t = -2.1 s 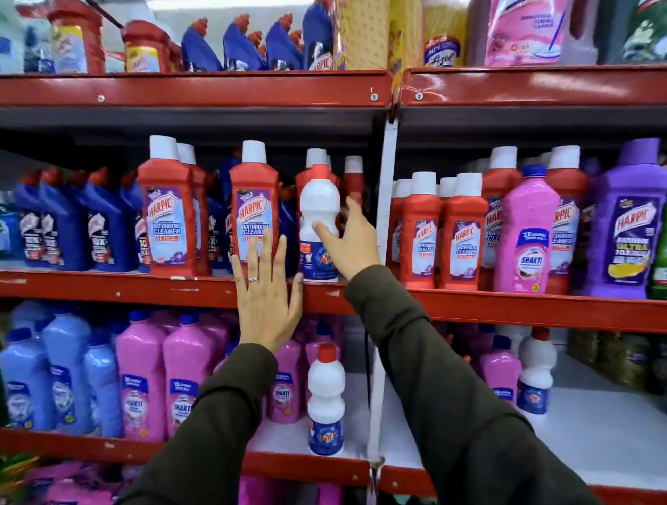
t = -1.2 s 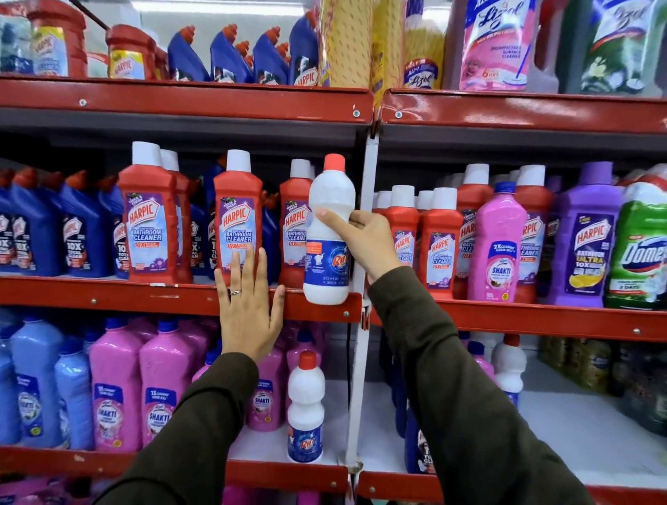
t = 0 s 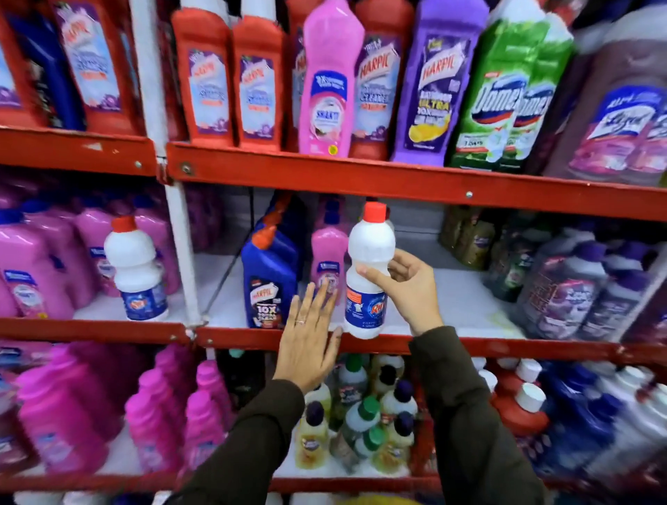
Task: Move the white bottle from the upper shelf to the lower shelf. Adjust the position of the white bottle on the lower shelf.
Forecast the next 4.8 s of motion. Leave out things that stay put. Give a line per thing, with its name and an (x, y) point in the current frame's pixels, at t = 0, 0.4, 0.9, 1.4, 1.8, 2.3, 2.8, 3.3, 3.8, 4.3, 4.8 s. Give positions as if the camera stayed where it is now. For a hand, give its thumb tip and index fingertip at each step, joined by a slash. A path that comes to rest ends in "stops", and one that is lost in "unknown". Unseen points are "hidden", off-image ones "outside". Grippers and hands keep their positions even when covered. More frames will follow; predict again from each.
white bottle with red cap: (369, 271) (396, 261) (384, 262) (383, 262) stops
white bottle with red cap: (135, 270) (135, 270) (135, 270) (135, 270) (135, 270) (135, 270) (135, 270) (125, 266) (113, 258) (180, 307) (346, 303)
left hand: (336, 328)/(330, 288) (341, 318)/(329, 290) (340, 318)/(329, 289) (341, 317)/(330, 287) (339, 330)/(336, 294) (223, 343)/(220, 302) (112, 324)/(102, 298) (114, 333)/(115, 301) (123, 330)/(115, 298) (158, 341)/(158, 309) (300, 356)/(299, 325)
right hand: (363, 272)/(372, 253) (388, 268)/(403, 254) (375, 262)/(392, 252) (374, 268)/(400, 253) (368, 292)/(394, 262) (263, 309)/(290, 268) (124, 292)/(155, 254) (105, 272)/(139, 262) (103, 262)/(138, 249) (183, 306)/(204, 289) (339, 296)/(357, 283)

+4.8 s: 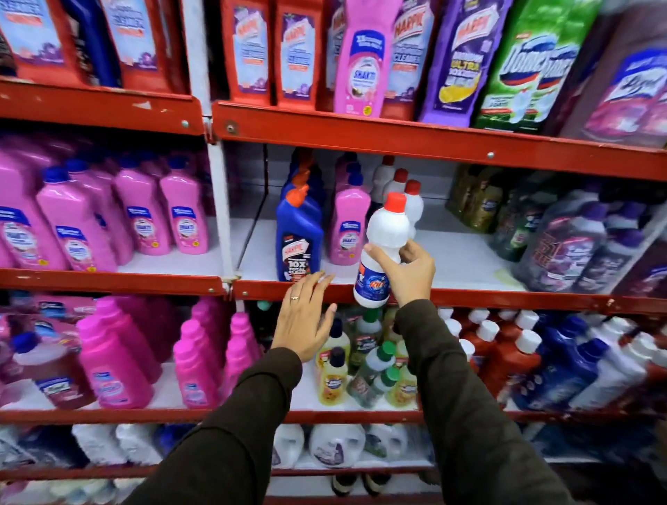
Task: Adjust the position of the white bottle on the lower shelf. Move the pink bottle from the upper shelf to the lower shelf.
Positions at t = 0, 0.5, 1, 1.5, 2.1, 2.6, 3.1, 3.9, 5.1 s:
white bottle with red cap: (382, 251) (413, 236) stops
pink Shakti bottle with blue cap: (366, 47) (366, 47) (366, 47) (366, 47) (366, 47) (365, 36) outside (365, 208) (352, 238)
left hand: (331, 304)/(329, 277) (364, 293)/(349, 270) (364, 294)/(348, 267) (362, 274)/(359, 240) (330, 135)/(315, 80) (331, 143)/(309, 90) (332, 144)/(311, 90) (309, 271)/(283, 237) (301, 283)/(269, 268)
right hand: (368, 250)/(384, 238) (399, 239)/(414, 229) (397, 241)/(412, 232) (418, 224)/(454, 200) (388, 79)/(420, 37) (365, 44)/(371, 41) outside (370, 219)/(377, 199) (356, 247)/(362, 232)

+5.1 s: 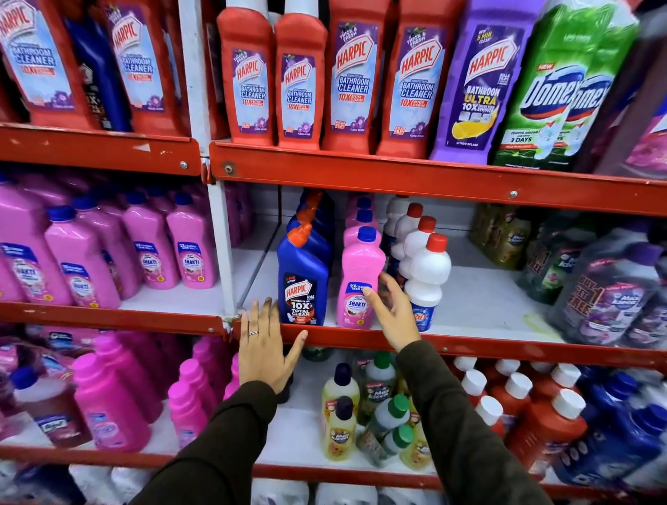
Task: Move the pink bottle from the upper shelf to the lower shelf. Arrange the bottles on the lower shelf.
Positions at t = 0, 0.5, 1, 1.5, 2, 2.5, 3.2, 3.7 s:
left hand: (304, 328)/(273, 308) (346, 325)/(337, 296) (354, 296)/(341, 289) (354, 300)/(340, 286) (271, 298)/(265, 280) (278, 289)/(286, 285) (365, 332)/(376, 319) (409, 299)/(420, 302)
right hand: (364, 290)/(373, 272) (385, 293)/(376, 285) (370, 290)/(355, 293) (381, 298)/(366, 295) (341, 305)/(333, 293) (312, 311)/(318, 303) (458, 324)/(453, 310) (454, 303)/(427, 301)

